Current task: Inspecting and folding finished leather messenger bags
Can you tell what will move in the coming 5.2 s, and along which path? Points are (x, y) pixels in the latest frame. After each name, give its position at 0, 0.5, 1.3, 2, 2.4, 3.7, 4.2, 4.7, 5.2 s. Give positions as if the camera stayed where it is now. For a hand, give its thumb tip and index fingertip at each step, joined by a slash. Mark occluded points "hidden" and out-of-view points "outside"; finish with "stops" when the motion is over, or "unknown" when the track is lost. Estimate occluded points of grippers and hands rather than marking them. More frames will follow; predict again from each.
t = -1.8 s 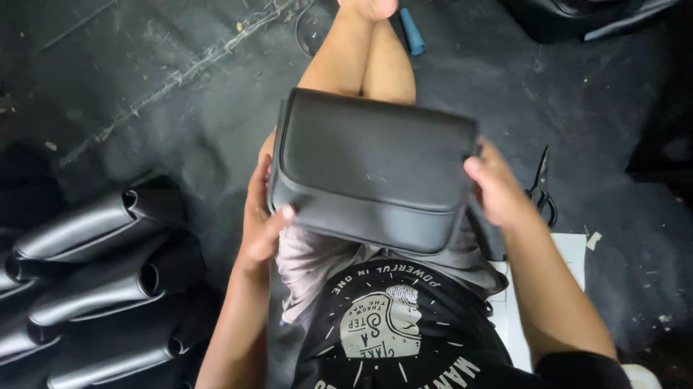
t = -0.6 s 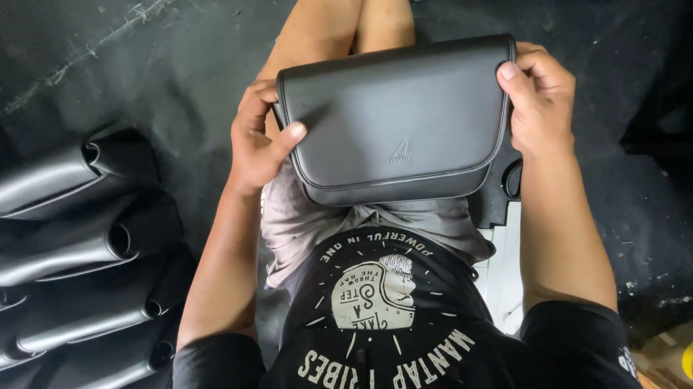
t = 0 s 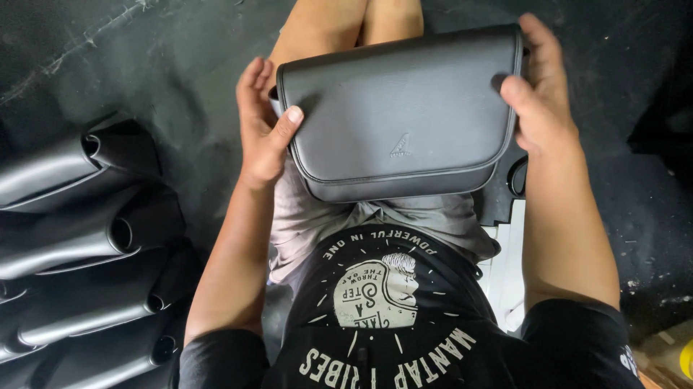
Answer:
black leather messenger bag: (397, 113) (399, 111) (400, 112) (394, 103) (395, 97) (432, 136) (122, 23) outside (22, 171)
left hand: (297, 112)/(260, 62) (301, 103)/(305, 89) (305, 99)/(307, 88) (297, 86)/(305, 68) (296, 92)/(301, 62) (368, 166)/(365, 122) (27, 7)/(42, 26) outside outside/(1, 163)
right hand: (505, 90)/(522, 21) (488, 90)/(491, 62) (489, 90)/(492, 62) (492, 83)/(464, 83) (497, 88)/(476, 68) (490, 158)/(491, 102) (420, 132)/(428, 102) (394, 128)/(398, 104) (397, 124)/(407, 104)

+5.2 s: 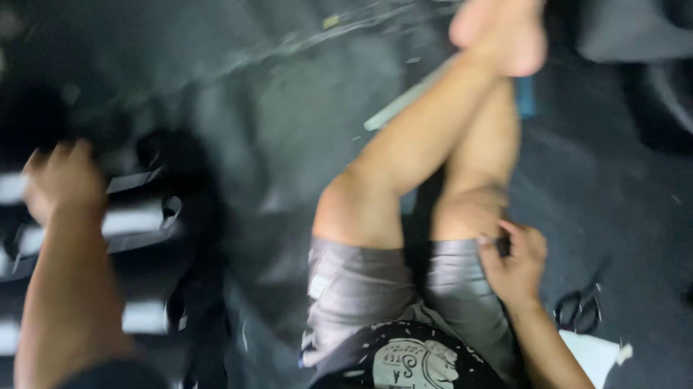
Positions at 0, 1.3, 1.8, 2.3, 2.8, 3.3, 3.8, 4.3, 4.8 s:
black leather messenger bag: (108, 182) (109, 111) stops
left hand: (78, 166)/(85, 156) (319, 227)/(318, 222) (322, 149)/(308, 126) outside outside (364, 167)/(314, 123) (366, 134)/(328, 86) (358, 100)/(314, 69) (352, 104)/(355, 74)
right hand: (483, 240)/(500, 224) (488, 154)/(490, 153) (479, 169)/(488, 168) (487, 184)/(495, 176) (501, 179)/(510, 170) (476, 215)/(525, 163) (402, 186)/(408, 183) (386, 181)/(399, 190) (400, 147)/(406, 156)

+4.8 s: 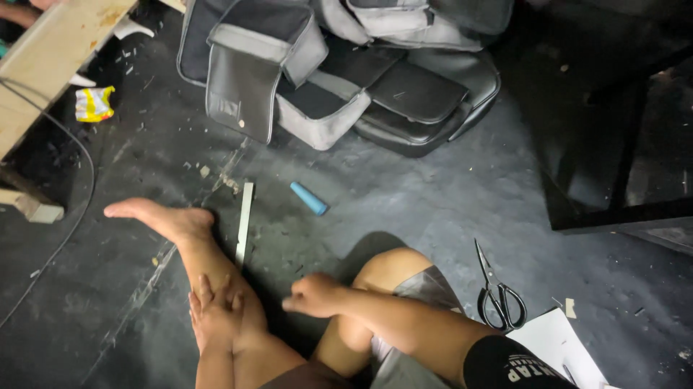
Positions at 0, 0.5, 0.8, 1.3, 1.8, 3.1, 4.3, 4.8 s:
inside-out gray and black messenger bag: (424, 19) (424, 19) (432, 7) outside (369, 114) outside (269, 379) outside
left hand: (240, 298)/(227, 276) (246, 304)/(235, 284) (249, 304)/(237, 286) (245, 304)/(234, 285) (261, 333)/(262, 311) outside (266, 367)/(257, 351) outside
right hand: (291, 303)/(305, 302) (432, 5)/(430, 20) outside/(441, 4) (451, 21)/(449, 20) (424, 168)/(415, 151) (407, 375)/(403, 346) outside outside

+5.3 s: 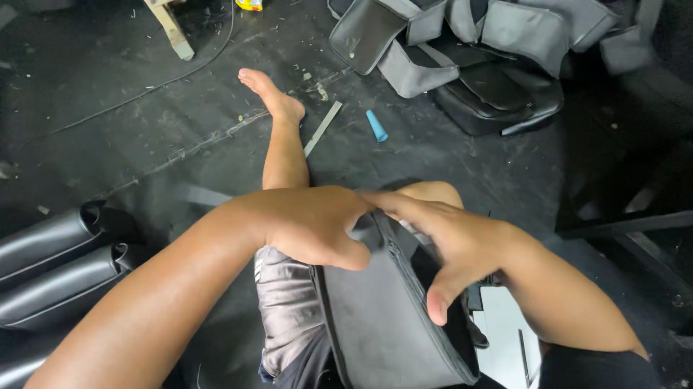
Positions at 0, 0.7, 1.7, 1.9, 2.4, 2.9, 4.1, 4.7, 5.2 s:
inside-out gray and black messenger bag: (390, 297) (388, 276) (368, 206) (360, 204) (353, 249) (364, 208) (366, 223) (353, 215) (355, 209)
left hand: (350, 258)/(342, 250) (378, 256)/(379, 222) (365, 281)/(349, 271) (384, 300)/(368, 281) (337, 181)/(335, 174) (360, 224)/(354, 190) (372, 235)/(346, 191) (353, 230)/(315, 181) (359, 236)/(319, 178)
right hand: (434, 320)/(369, 190) (417, 270)/(405, 238) (425, 234)/(439, 220) (435, 231)/(435, 222) (409, 275)/(405, 262) (392, 210)/(407, 184) (387, 211)/(412, 184) (381, 199)/(382, 192) (381, 201)/(389, 182)

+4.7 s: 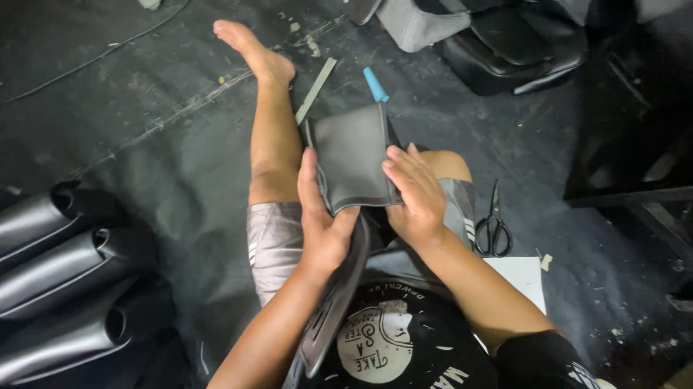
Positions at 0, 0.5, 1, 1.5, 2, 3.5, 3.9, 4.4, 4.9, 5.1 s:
inside-out gray and black messenger bag: (352, 189) (353, 182) (341, 203) (344, 214) (360, 218) (354, 249) (330, 231) (363, 153) (377, 230) (378, 230)
left hand: (353, 205)/(308, 154) (360, 209)/(313, 149) (294, 230)/(303, 158) (322, 221)/(321, 165) (345, 204)/(349, 174) (382, 247)/(363, 221) (305, 172)/(291, 191) (296, 224)/(297, 210) (315, 334)/(319, 293) (298, 291)/(268, 226)
right hand: (382, 171)/(382, 163) (381, 173)/(389, 151) (379, 189)/(365, 177) (382, 212)/(376, 213) (389, 213)/(392, 197) (387, 236)/(403, 228) (383, 243)/(420, 187) (428, 161)/(451, 102) (410, 196)/(387, 175) (397, 195)/(380, 175)

